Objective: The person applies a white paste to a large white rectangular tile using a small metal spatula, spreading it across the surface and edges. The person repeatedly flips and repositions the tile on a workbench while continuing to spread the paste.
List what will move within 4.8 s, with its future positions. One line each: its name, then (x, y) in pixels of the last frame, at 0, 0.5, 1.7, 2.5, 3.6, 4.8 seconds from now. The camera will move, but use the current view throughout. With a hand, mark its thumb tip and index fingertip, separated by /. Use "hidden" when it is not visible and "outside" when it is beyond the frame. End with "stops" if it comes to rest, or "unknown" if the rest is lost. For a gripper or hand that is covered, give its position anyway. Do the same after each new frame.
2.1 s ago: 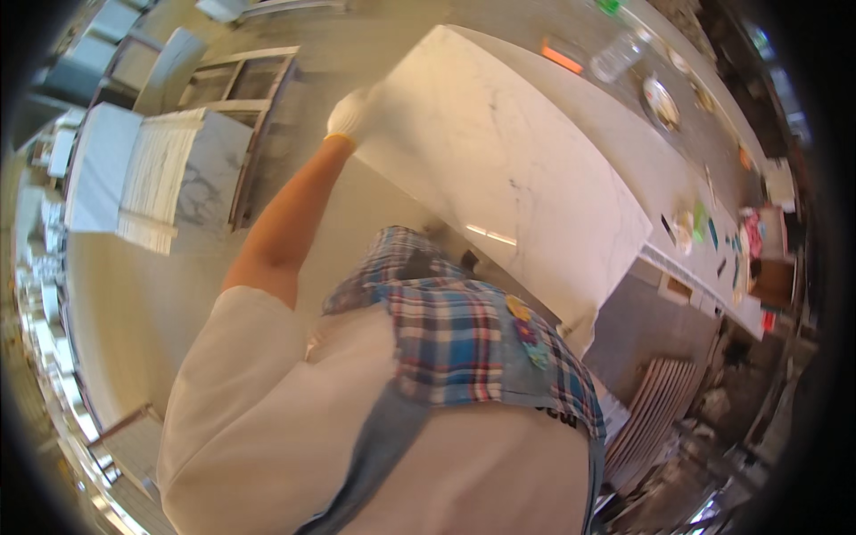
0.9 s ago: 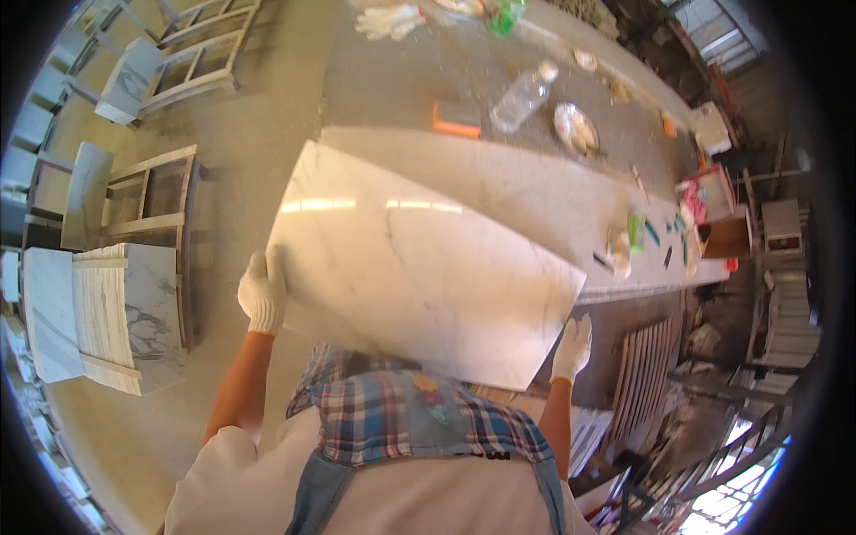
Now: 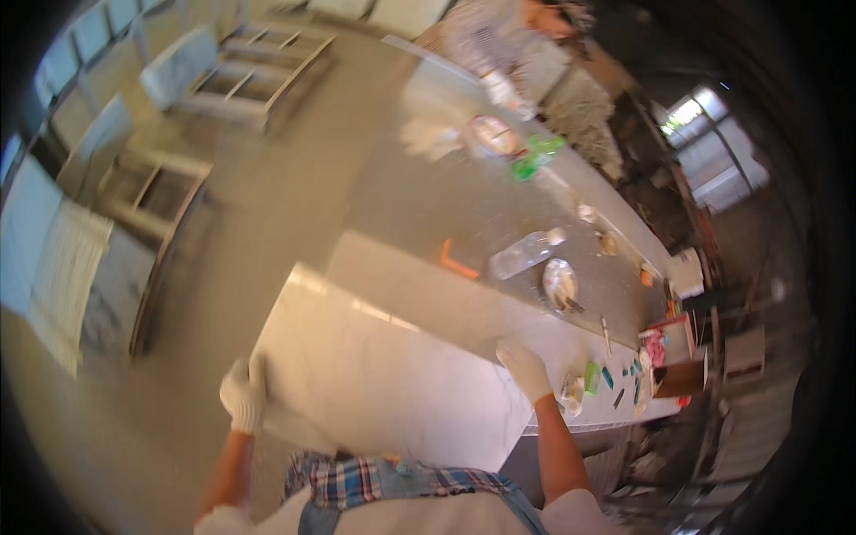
white marble tile: (388, 374) (359, 372) (340, 368) (330, 404) (366, 358) (376, 365)
left hand: (257, 354)/(252, 375) (256, 363)/(255, 385) (268, 426)/(279, 397) (245, 427)/(249, 390) (275, 358)/(283, 344) (288, 329)/(249, 313)
right hand: (502, 353)/(505, 346) (476, 359)/(476, 358) (498, 371)/(507, 366) (438, 449)/(442, 444) (444, 422)/(440, 414) (440, 410)/(447, 406)

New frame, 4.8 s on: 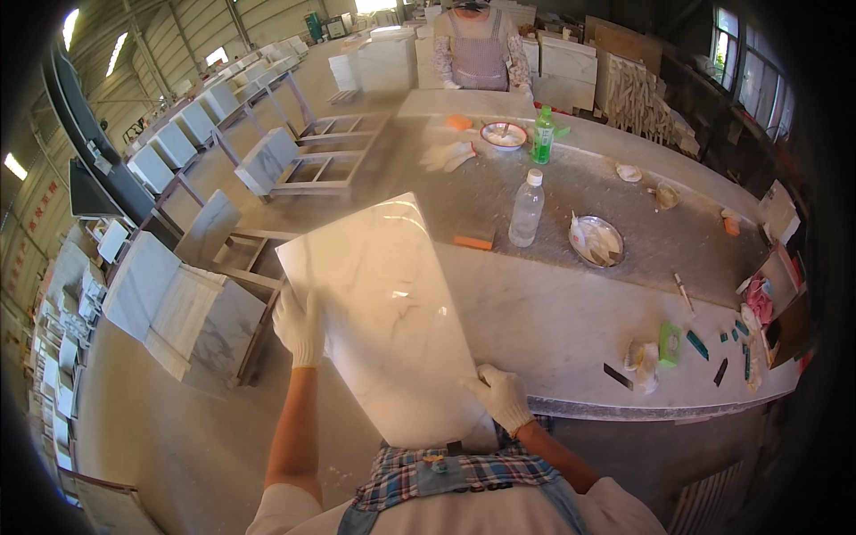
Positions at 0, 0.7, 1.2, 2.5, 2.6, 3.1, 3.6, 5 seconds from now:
white marble tile: (391, 325) (391, 341) (399, 341) (402, 331) stops
small dark metal spatula: (598, 254) (598, 254) hidden (595, 257) (595, 257) (591, 259) (594, 257) (432, 198)
left hand: (318, 292)/(295, 284) (420, 205)/(398, 212) (415, 200)/(393, 204) (400, 202)/(378, 206) (401, 201)/(379, 207) (405, 205)/(389, 198) (408, 205)/(389, 211) (425, 206)/(412, 211)
right hand: (465, 380)/(479, 382) (469, 379)/(478, 376) (535, 335)/(534, 330) (606, 257)/(608, 265) (605, 258)/(608, 264) (599, 257)/(601, 264) (603, 258)/(603, 263) (463, 196)/(459, 202)

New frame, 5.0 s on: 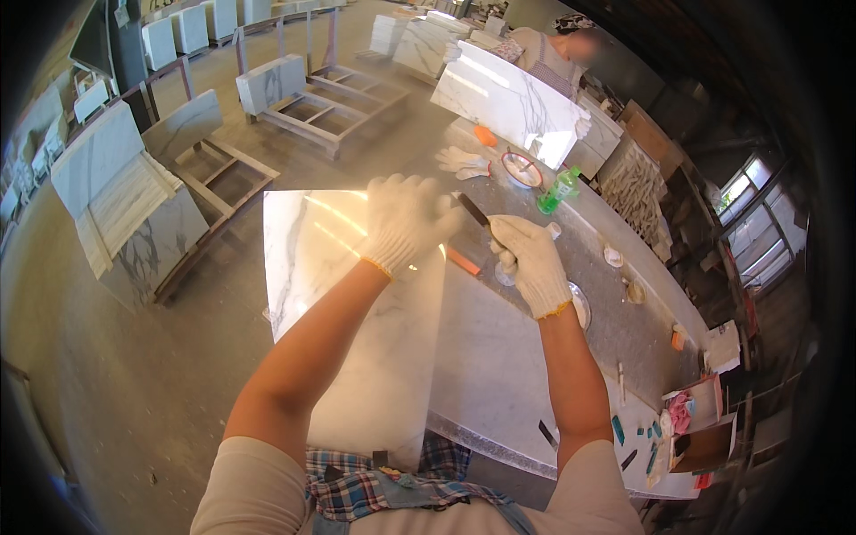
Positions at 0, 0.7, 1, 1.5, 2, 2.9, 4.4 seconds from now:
white marble tile: (368, 328) (372, 338) (373, 335) (354, 315) (356, 318) (170, 404) (641, 244)
small dark metal spatula: (475, 211) (552, 297) (574, 318) stops
left hand: (451, 211)/(433, 208) (447, 210)/(424, 198) (413, 230)/(398, 190) (306, 291)/(275, 271) (290, 277)/(285, 283) unknown
right hand: (496, 221)/(486, 223) (558, 303)/(552, 308) (574, 321)/(571, 326) (527, 319)/(520, 316) (423, 331)/(419, 351) (551, 330)/(552, 278) (513, 225)/(513, 161)

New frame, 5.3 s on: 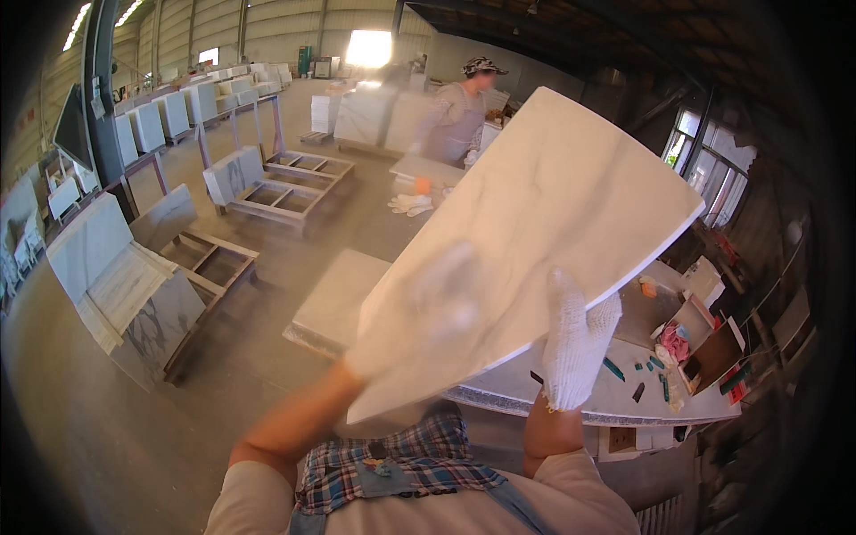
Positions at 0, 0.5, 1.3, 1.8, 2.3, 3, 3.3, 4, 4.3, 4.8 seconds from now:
white marble tile: (522, 241) (544, 271) (464, 310) (397, 367) (382, 399) (384, 394) (390, 388) (402, 382) stops
left hand: (466, 312)/(461, 250) (436, 233)/(440, 240) (355, 272)/(351, 285) (325, 343)/(319, 344) (333, 374)/(318, 367) (332, 373)/(310, 363) (324, 369)/(310, 368) (345, 353)/(325, 353) (346, 356)/(323, 353) (337, 357)/(321, 350)
right hand: (555, 275)/(561, 264) (576, 326)/(581, 312) (523, 380)/(517, 366) (447, 426)/(442, 421) (445, 440)/(438, 441) (442, 431)/(431, 433) (429, 442)/(428, 434) (437, 448)/(436, 433) (449, 426)/(440, 428) (448, 426)/(443, 425)

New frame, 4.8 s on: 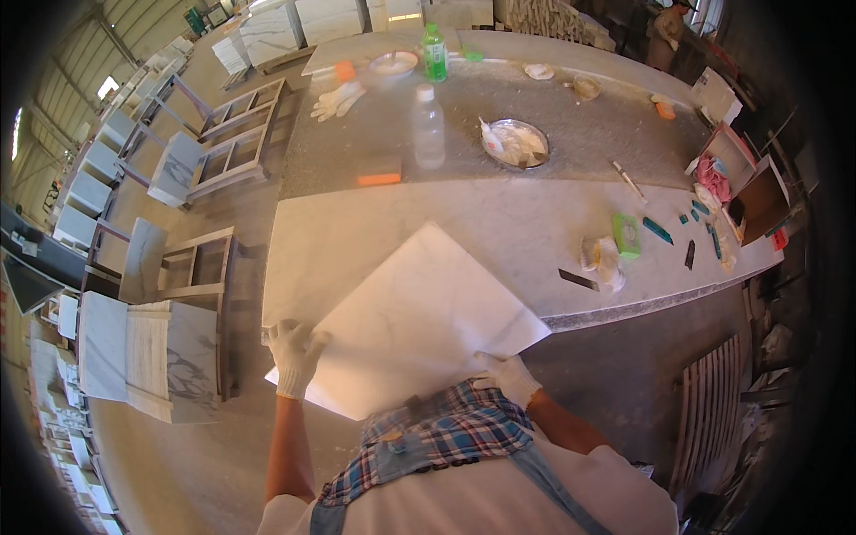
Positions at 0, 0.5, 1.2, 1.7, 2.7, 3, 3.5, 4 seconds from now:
left hand: (326, 335)/(309, 332) (371, 263)/(354, 238) (372, 239)/(365, 244) (382, 245)/(369, 251) (383, 253)/(365, 257) stops
right hand: (478, 357)/(473, 351) (466, 357)/(458, 351) (537, 220)/(530, 223) (544, 155)/(545, 156) (543, 156)/(542, 152) (544, 167)/(541, 163) (542, 161)/(541, 161) (534, 160)/(535, 154)

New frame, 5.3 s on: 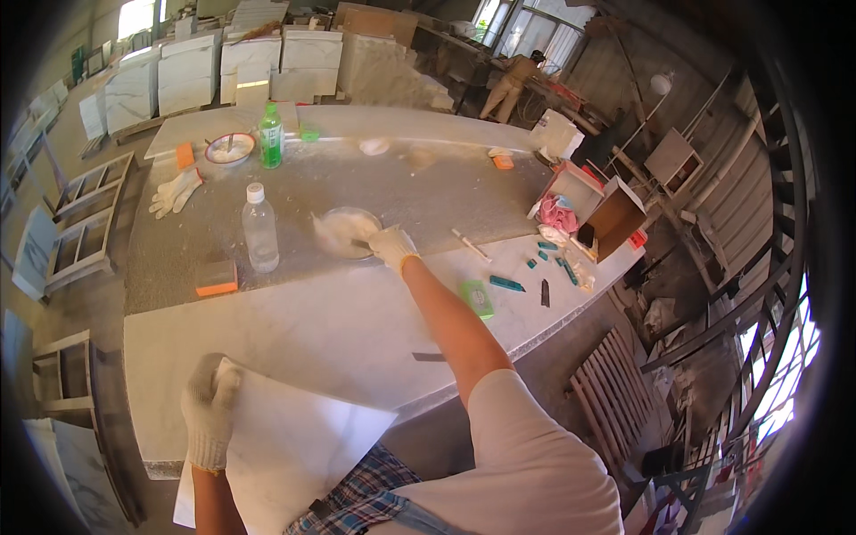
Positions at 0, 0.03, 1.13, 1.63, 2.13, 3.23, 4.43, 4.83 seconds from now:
white marble tile: (284, 441) (283, 441) (270, 448) stops
small dark metal spatula: (362, 245) (364, 244) (294, 321) (262, 347) (263, 346) (262, 348) (268, 354) (320, 299)
left hand: (233, 369)/(229, 362) (233, 370)/(230, 360) (241, 360)/(242, 349) (241, 358)/(244, 349) (243, 359)/(245, 347) (244, 361)/(246, 350) (243, 364)/(248, 354) (243, 366)/(248, 361)
right hand: (366, 240)/(372, 243) (367, 241)/(373, 245) (315, 320)/(312, 326) (283, 349)/(279, 351) (287, 351)/(281, 349) (286, 352)/(282, 345) (295, 357)/(287, 345) (341, 305)/(333, 307)

